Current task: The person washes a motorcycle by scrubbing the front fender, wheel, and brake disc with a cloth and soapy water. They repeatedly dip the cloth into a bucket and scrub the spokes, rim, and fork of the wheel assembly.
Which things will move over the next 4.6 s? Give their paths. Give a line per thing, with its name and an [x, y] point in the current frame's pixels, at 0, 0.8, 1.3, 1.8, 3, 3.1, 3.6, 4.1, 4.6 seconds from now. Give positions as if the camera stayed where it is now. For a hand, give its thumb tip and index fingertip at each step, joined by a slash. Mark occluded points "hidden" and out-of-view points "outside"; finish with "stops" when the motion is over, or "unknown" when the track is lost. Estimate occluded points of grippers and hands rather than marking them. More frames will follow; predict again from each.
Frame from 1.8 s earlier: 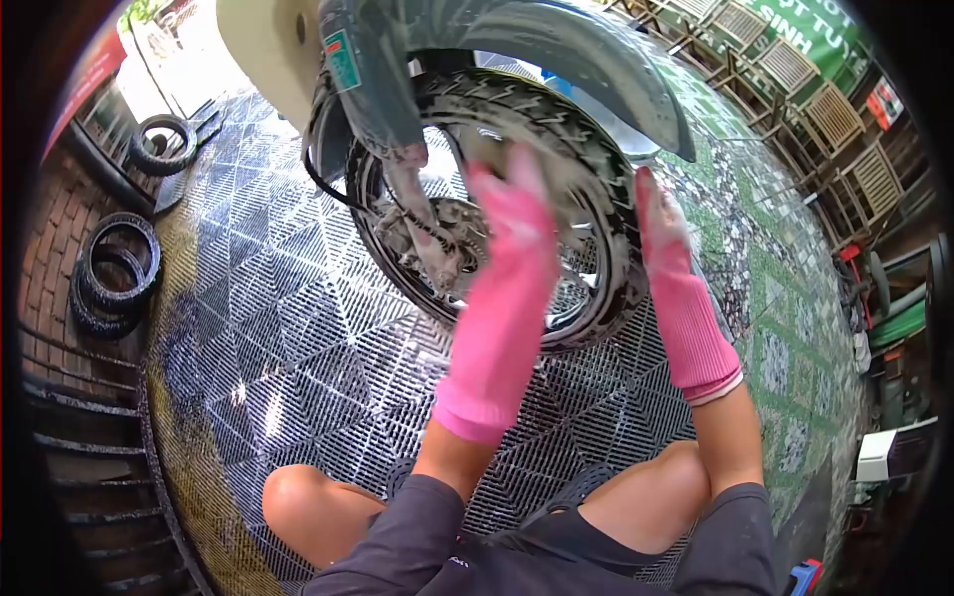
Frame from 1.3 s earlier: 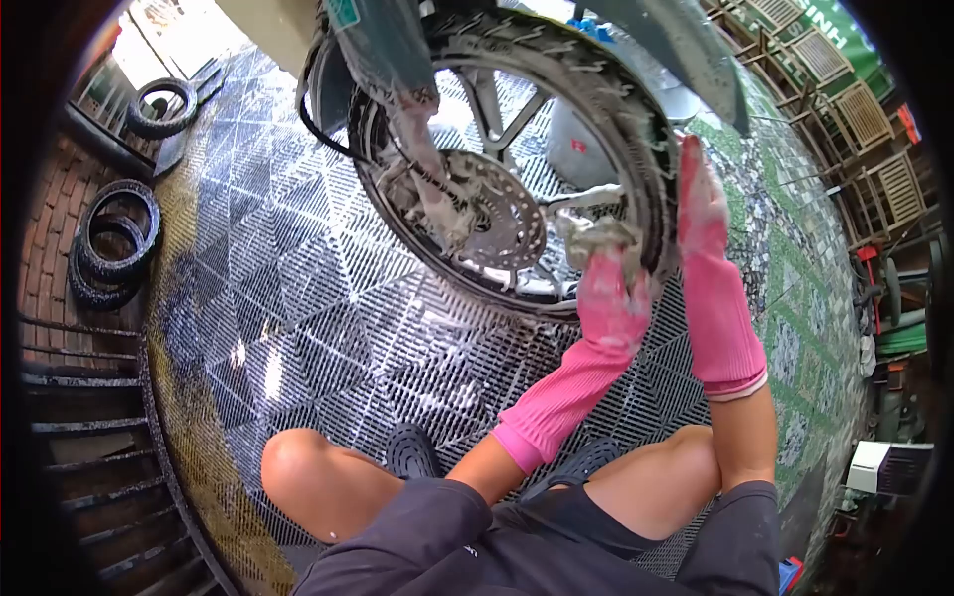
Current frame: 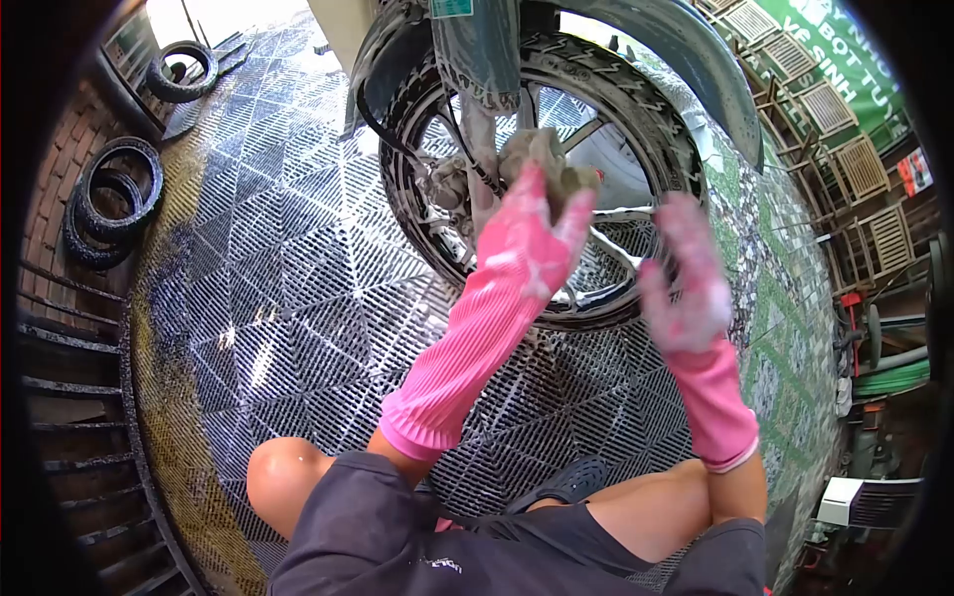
soapy olive-gray cloth: [543, 164] [554, 256] [536, 200] [521, 175] [537, 197] [554, 262] [546, 232] [508, 290] [516, 197]
motorcycle front wheel: [529, 191] [533, 190] [550, 196] [523, 204] [532, 194] [537, 204] [510, 188] [535, 207] [501, 171]
left hand: [569, 199]/[539, 178] [359, 169]/[367, 170] [421, 220]/[429, 220] [422, 231]/[430, 231] [398, 125]/[407, 128] [392, 159]/[400, 162] [382, 120]/[393, 123] [403, 204]/[412, 206] [380, 93]/[390, 95]
right hand: [646, 265]/[667, 210] [552, 262]/[573, 250] [538, 195]/[558, 179] [532, 179]/[531, 161] [529, 197]/[549, 191] [549, 256]/[569, 249] [540, 220]/[559, 211] [521, 291]/[535, 283] [513, 201]/[527, 180]

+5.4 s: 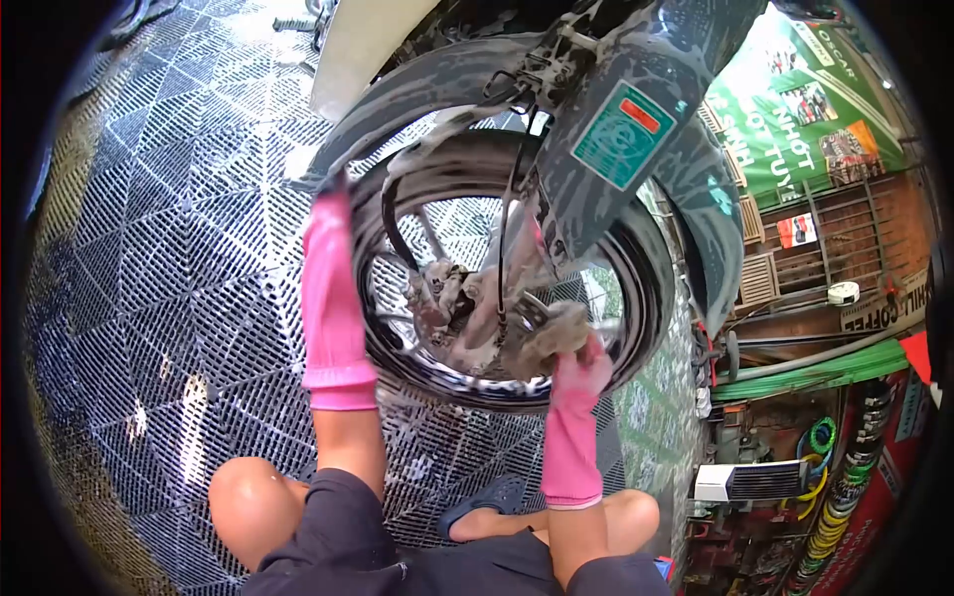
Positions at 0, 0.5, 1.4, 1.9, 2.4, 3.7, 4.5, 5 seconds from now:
soapy olive-gray cloth: [555, 334] [536, 295] [693, 211] [746, 287] outside [527, 22] [395, 219] [406, 270]
motorcycle front wheel: [504, 283] [506, 280] [514, 291] [508, 292] [509, 292] [521, 311] [518, 311] [512, 307]
left hand: [347, 158]/[343, 156] [366, 129]/[357, 133] [370, 143]/[361, 150] [364, 167]/[356, 165] [337, 216]/[333, 209] [543, 30]/outside [353, 179]/[394, 174] [417, 259]/[417, 240]
right hand: [564, 335]/[563, 324] [556, 290]/[540, 269] [722, 190]/[729, 170] [749, 219]/[730, 212] unknown

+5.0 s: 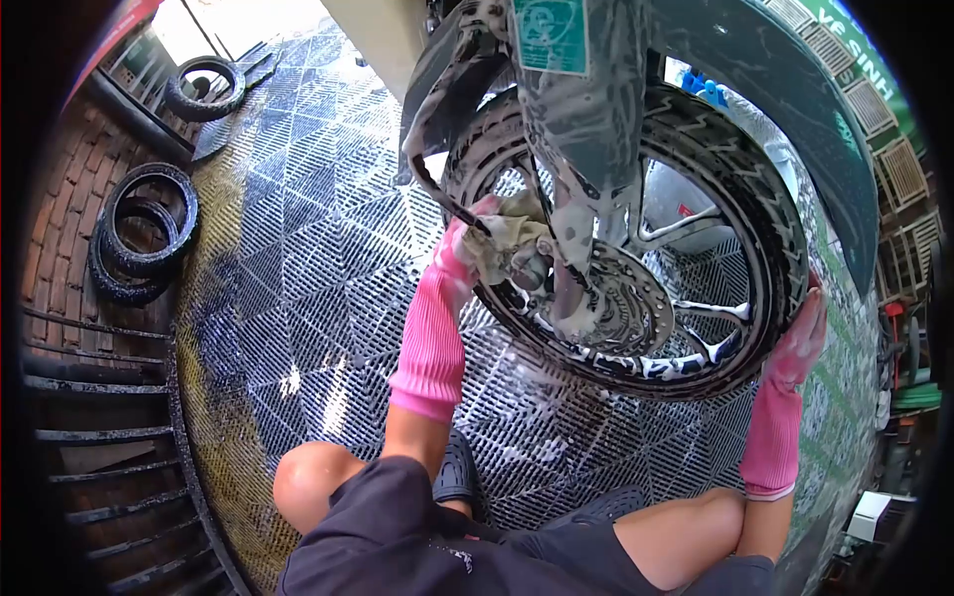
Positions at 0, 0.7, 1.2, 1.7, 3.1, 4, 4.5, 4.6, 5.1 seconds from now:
soapy olive-gray cloth: [501, 238] [509, 298] [517, 264] [422, 99] outside outside [800, 34] [840, 100] hidden
motorcycle front wheel: [619, 268] [620, 264] [626, 265] [626, 271] [663, 281] [658, 280] [655, 279] [659, 283] [649, 276]
left hand: [507, 226]/[510, 208] [524, 300]/[508, 277] [531, 241]/[509, 227] [454, 94]/[438, 75] [810, 55]/[798, 36] outside [828, 58]/[800, 44] [883, 173]/[858, 143] [797, 16]/[801, 12]
right hand: [789, 292]/[808, 272] [783, 296]/[814, 274] [789, 293]/[813, 267] [816, 294]/[807, 264] [807, 308]/[806, 282] unknown

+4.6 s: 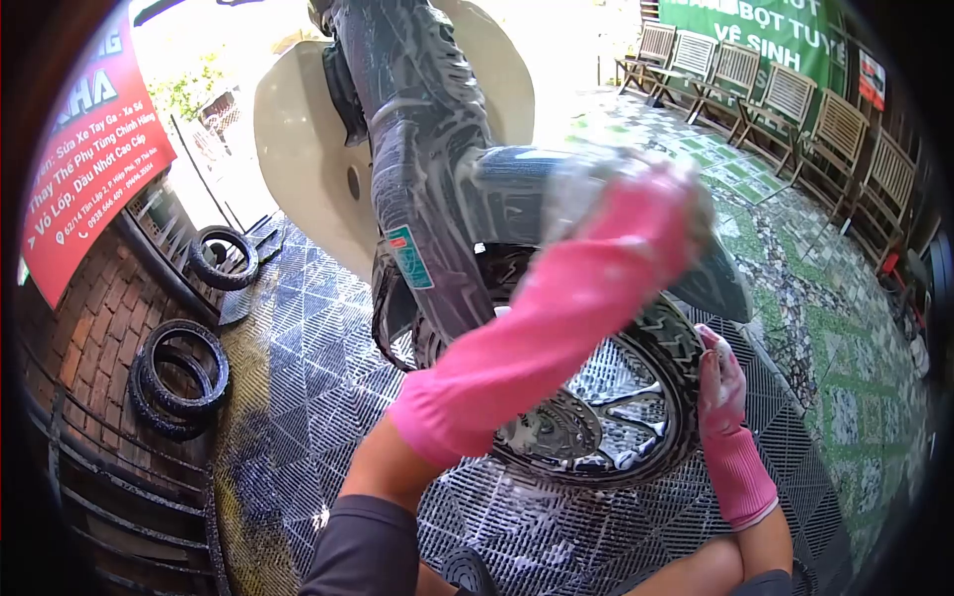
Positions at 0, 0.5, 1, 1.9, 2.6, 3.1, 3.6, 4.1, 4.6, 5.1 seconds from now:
soapy olive-gray cloth: [611, 186] [494, 100] [387, 68] [377, 267] [448, 358] [488, 429] [554, 471] [643, 397] [639, 376] [600, 463]
motorcycle front wheel: [563, 390] [555, 388] [551, 385] [544, 387] [557, 384] stops
left hand: [675, 211]/[651, 203] [548, 150]/[560, 135] [380, 61]/[358, 35] [369, 264]/[375, 249] [428, 367]/[436, 350] [494, 437]/[486, 429] [578, 477]/[570, 471] [603, 346]/[597, 361] [655, 387]/[644, 359] [596, 471]/[597, 462]

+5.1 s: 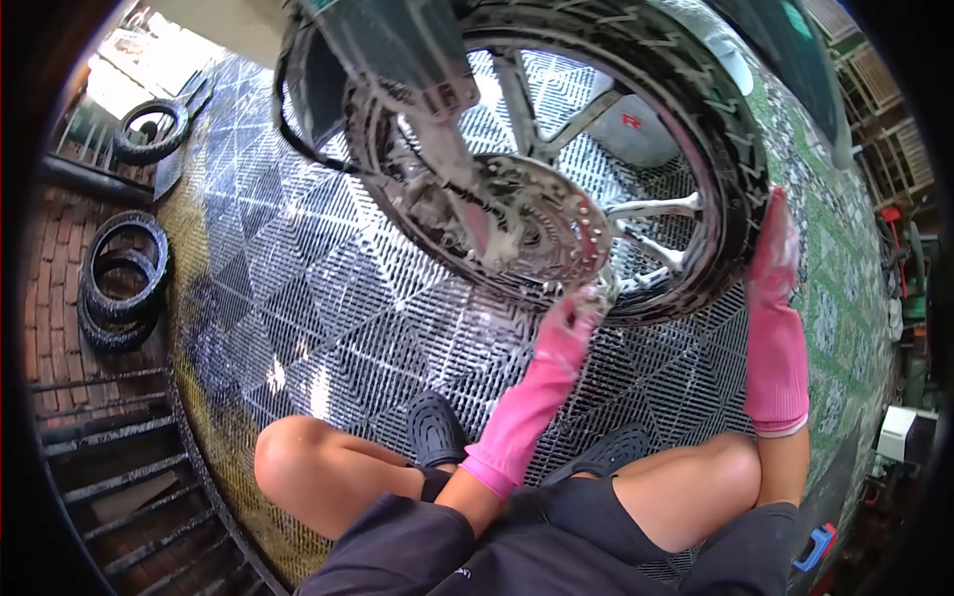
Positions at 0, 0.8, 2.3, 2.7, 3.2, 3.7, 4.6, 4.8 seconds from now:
soapy olive-gray cloth: [593, 294] [545, 178] [587, 263] [551, 165] [536, 277] [516, 227] [528, 254] [515, 244]
motorcycle front wheel: [544, 186] [549, 184] [615, 213] [621, 207] [552, 175] [566, 175] [550, 173] [552, 174]
left hand: [589, 304]/[589, 292] [623, 205]/[584, 155] [518, 57]/[552, 10] [522, 57]/[560, 10] [325, 22]/[303, 4] [422, 261]/[436, 256] [329, 124]/[353, 120] [351, 156]/[373, 152]
right hand: [758, 193]/[745, 171] [758, 196]/[752, 170] [595, 302]/[584, 249] [531, 175]/[540, 200] [558, 286]/[565, 268] [528, 161]/[520, 145] [611, 202]/[597, 211] [567, 178]/[555, 179]

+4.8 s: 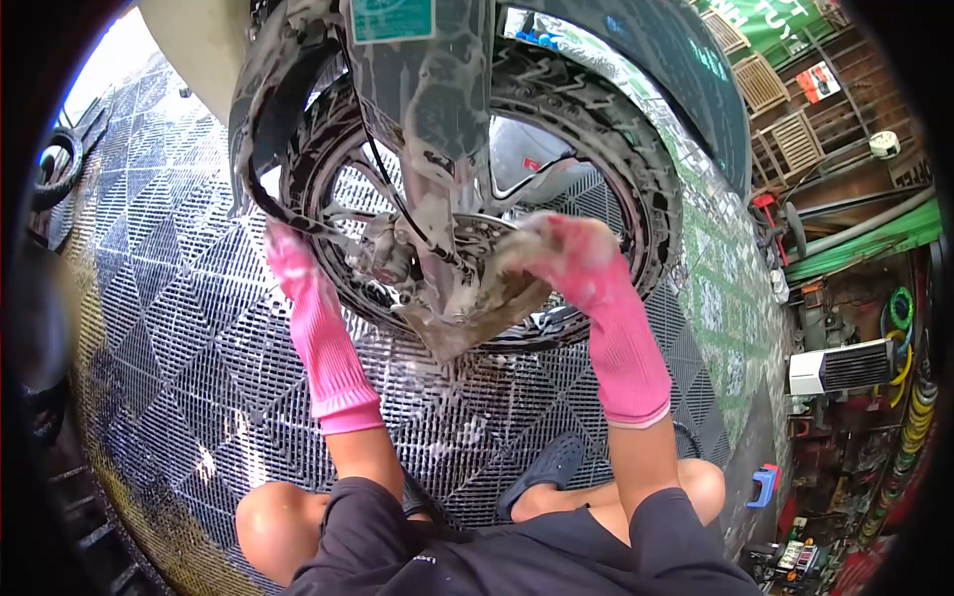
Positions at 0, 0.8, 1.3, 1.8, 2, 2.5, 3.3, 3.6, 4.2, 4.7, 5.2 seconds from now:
soapy olive-gray cloth: [480, 298] [429, 310] [539, 383] [513, 274] [533, 298] [539, 268] [574, 262] [525, 226] [511, 236] [521, 328] [533, 231]
left hand: [279, 210]/[298, 205] [267, 177]/[286, 175] [263, 169]/[283, 168] [262, 172]/[280, 171] [258, 175]/[277, 173] [260, 223]/[277, 218] [298, 279]/[315, 274] [296, 264]/[312, 259] [254, 173]/[278, 175] [305, 248]/[327, 246] [263, 170]/[277, 165]
right hand: [527, 236]/[511, 236] [468, 330]/[465, 322] [570, 342]/[558, 347] [516, 292]/[532, 245] [566, 308]/[572, 283] [533, 312]/[557, 262] [557, 264]/[576, 238] [522, 262]/[535, 213] [500, 255]/[509, 229] [515, 323]/[523, 310] [528, 200]/[501, 196]

